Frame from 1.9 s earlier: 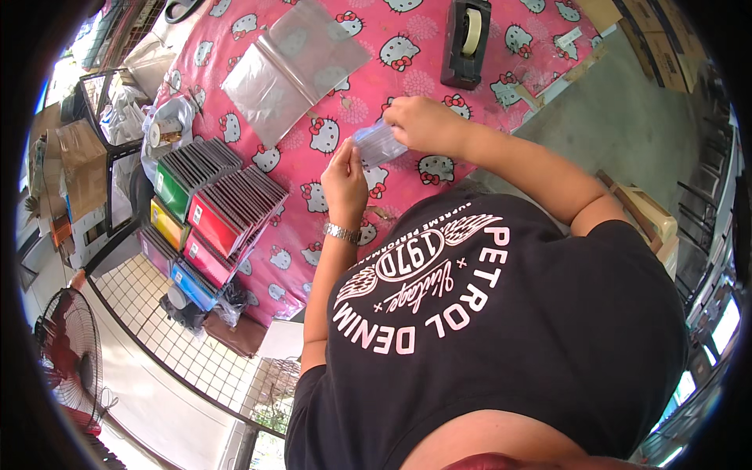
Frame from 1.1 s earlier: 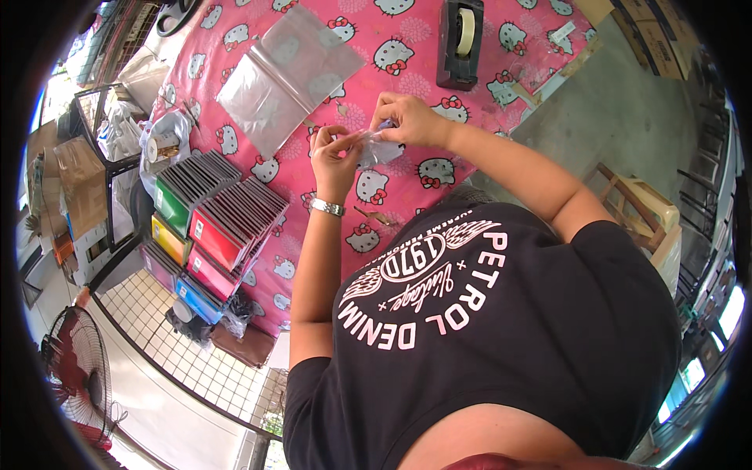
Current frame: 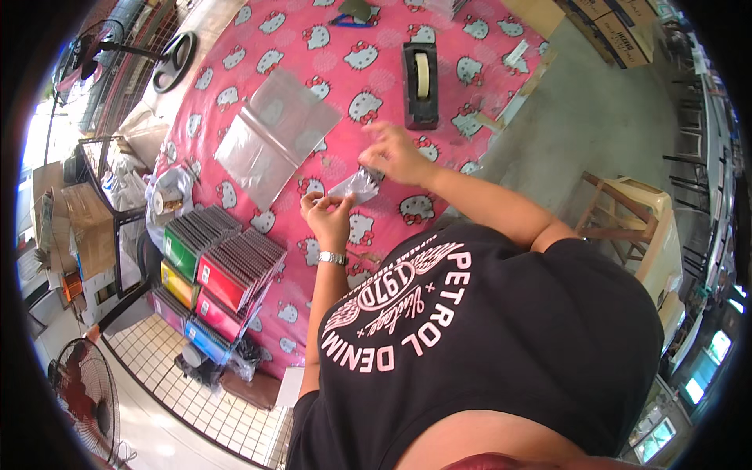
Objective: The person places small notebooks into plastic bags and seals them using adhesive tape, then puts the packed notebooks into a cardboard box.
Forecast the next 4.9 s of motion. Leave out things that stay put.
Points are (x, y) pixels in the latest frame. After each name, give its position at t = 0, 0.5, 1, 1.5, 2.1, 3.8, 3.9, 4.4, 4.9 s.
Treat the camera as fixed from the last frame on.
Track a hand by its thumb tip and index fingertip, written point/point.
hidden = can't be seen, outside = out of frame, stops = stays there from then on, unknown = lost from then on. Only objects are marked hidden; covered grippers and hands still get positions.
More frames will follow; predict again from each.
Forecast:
plastic-wrapped notebook pack: (356, 188) (353, 192) (361, 187) (360, 190) outside hidden hidden hidden hidden
left hand: (348, 199)/(338, 201) (347, 197)/(339, 186) (343, 189)/(341, 183) (340, 197)/(348, 182) (297, 199)/(300, 187) (436, 319)/(448, 299) (425, 295)/(434, 282) (507, 259)/(512, 255) (515, 244)/(524, 233)
right hand: (374, 150)/(376, 145) (431, 138)/(431, 140) (350, 188)/(345, 167) (376, 185)/(364, 165) outside (164, 273)/(145, 258) (184, 291)/(161, 288) (375, 272)/(352, 289) (377, 262)/(353, 281)

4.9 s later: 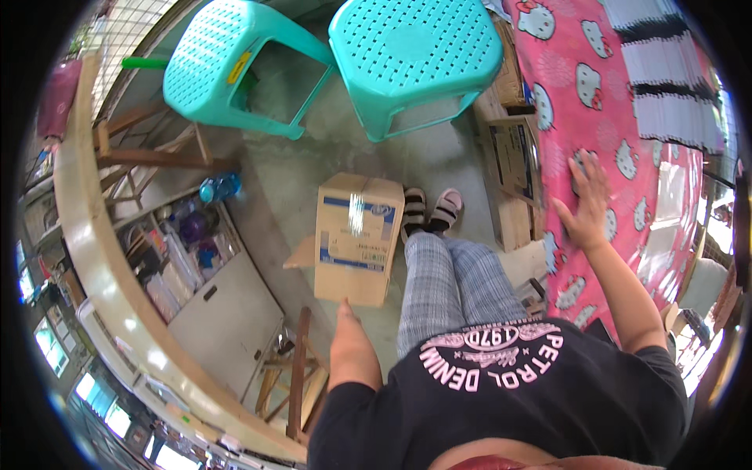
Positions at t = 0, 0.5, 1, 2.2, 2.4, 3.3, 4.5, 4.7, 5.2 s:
open cardboard box: (356, 237) (356, 215) (231, 185) outside outside outside hidden hidden hidden
left hand: (347, 291)/(347, 301) (345, 271)/(348, 269) (165, 311)/(160, 288) outside outside unknown
right hand: (556, 198)/(572, 157) (559, 204)/(575, 163) (539, 194)/(555, 153) (539, 188)/(588, 166) unknown

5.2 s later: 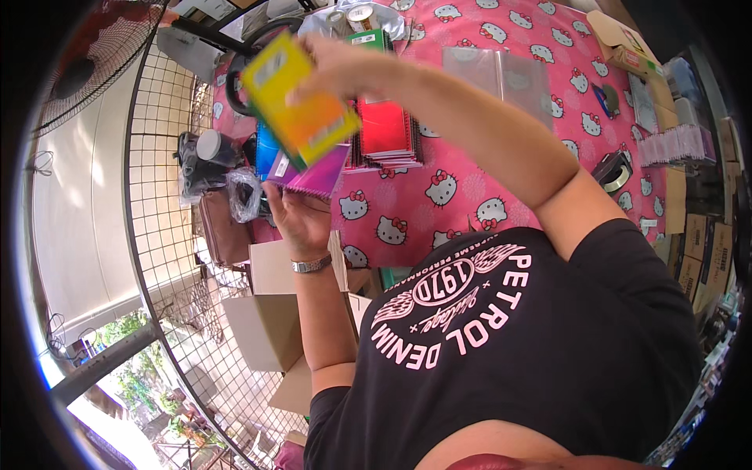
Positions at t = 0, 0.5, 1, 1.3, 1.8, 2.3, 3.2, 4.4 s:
bundle of assorted spiral notebooks: (308, 164) (337, 208) (325, 214) (316, 228) (329, 242) (510, 159) (511, 179) (561, 205)
yellow and green spiral notebooks: (298, 102) (332, 213) (355, 224) (351, 235) (370, 253) hidden hidden hidden
red spiral notebooks: (383, 125) (382, 111) (319, 218) (314, 238) (344, 223) hidden hidden hidden
pink spiral notebook: (326, 135) (326, 135) (328, 136) (301, 199) (317, 246) hidden hidden hidden
blue spiral notebook: (266, 150) (266, 150) (266, 150) (266, 150) (222, 164) (505, 175) hidden hidden
left hand: (281, 181)/(291, 161) (317, 210)/(329, 197) (305, 224)/(312, 208) (286, 240)/(303, 215) (310, 250)/(320, 234) (503, 180)/(495, 144) (502, 200)/(511, 182) (524, 110)/(521, 113)
right hand: (293, 101)/(302, 50) (384, 102)/(397, 77) (336, 128)/(350, 97) (282, 168)/(267, 141) (237, 161)/(231, 142) (508, 184)/(542, 141) (529, 193)/(549, 159) (561, 207)/(567, 196)

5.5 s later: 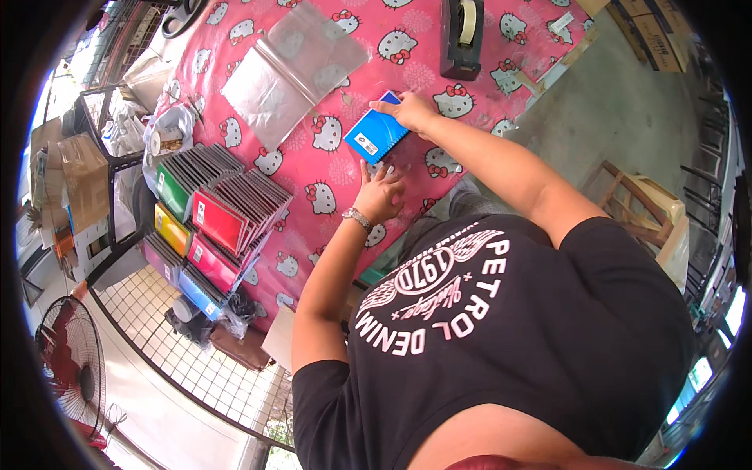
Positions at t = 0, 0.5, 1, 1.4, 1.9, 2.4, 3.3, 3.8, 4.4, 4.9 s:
clear plastic bag: (320, 49) (320, 49) (320, 49) (320, 49) (318, 54) (392, 113) (391, 112) (380, 118) (367, 132) (367, 132)
left hand: (400, 197)/(397, 194) (401, 196)/(402, 187) (354, 168)/(353, 163) (395, 177)/(379, 151) (391, 158)/(388, 137) (355, 153)/(347, 143) (368, 139)/(364, 138) (386, 144)/(366, 126) (372, 155)/(367, 136) (349, 140)/(333, 126)
right hand: (372, 104)/(396, 102) (362, 113)/(397, 101) (395, 157)/(384, 131) (388, 127)/(381, 124) (343, 94)/(339, 88) (377, 136)/(374, 127) (377, 182)/(369, 140) (465, 54)/(462, 62) (376, 139)/(379, 130) (388, 167)/(398, 163)

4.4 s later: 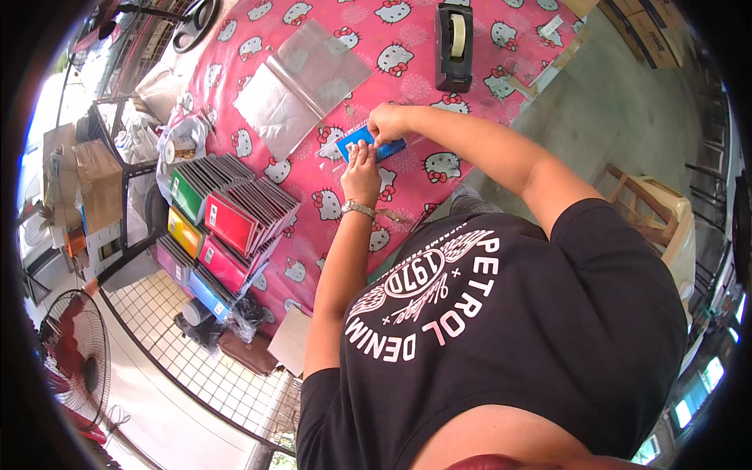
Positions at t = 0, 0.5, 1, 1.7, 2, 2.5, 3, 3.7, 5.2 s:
bundle of assorted spiral notebooks: (370, 142) (372, 142) (386, 158) (393, 162) (392, 164) (390, 152) (388, 153) (393, 152) (390, 164)
clear plastic bag: (370, 140) (371, 140) (387, 150) (393, 158) (393, 160) (392, 150) (390, 151) (393, 150) (391, 162)
left hand: (376, 163)/(372, 145) (354, 148)/(338, 136) (347, 151)/(359, 155) (377, 155)/(382, 142) (383, 179)/(384, 160) (385, 168)/(372, 164) (380, 164)/(369, 150) (367, 177)/(368, 157) (371, 158)/(375, 145)
right hand: (380, 148)/(382, 139) (391, 173)/(401, 170) (421, 123)/(404, 138) (397, 151)/(393, 145) (413, 176)/(401, 161) (408, 123)/(410, 123) (457, 101)/(456, 104) (387, 151)/(385, 125) (392, 153)/(385, 148)

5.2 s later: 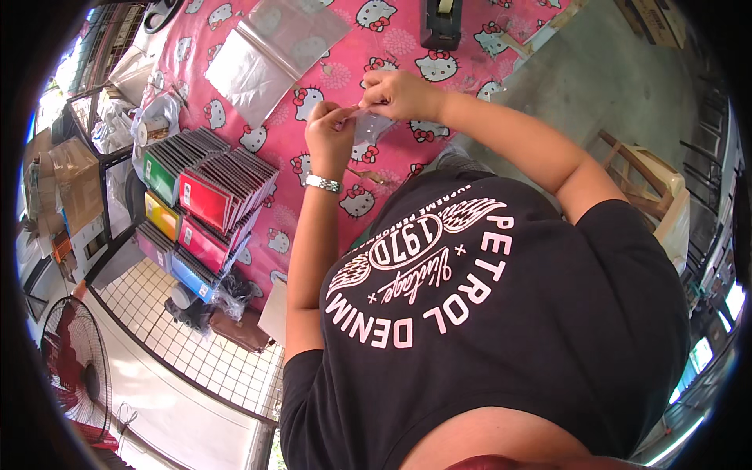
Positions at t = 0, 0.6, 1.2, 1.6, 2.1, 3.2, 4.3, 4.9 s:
purple spiral notebook: hidden hidden (149, 259) (149, 259) (149, 259) (149, 259) (163, 236) (132, 259)
yellow spiral notebook: hidden hidden (153, 225) (153, 225) (153, 225) (153, 225) (158, 228) (149, 192)
left hand: (348, 119)/(352, 105) (363, 142)/(358, 132) (359, 130)/(346, 115) (359, 122)/(353, 104) (355, 127)/(350, 104) (338, 144)/(328, 136) (167, 248)/(160, 257) (141, 277)/(131, 272)
right hand: (371, 113)/(363, 108) (379, 133)/(379, 123) (443, 25)/(444, 28) (416, 61)/(419, 68) (371, 107)/(383, 97) unknown

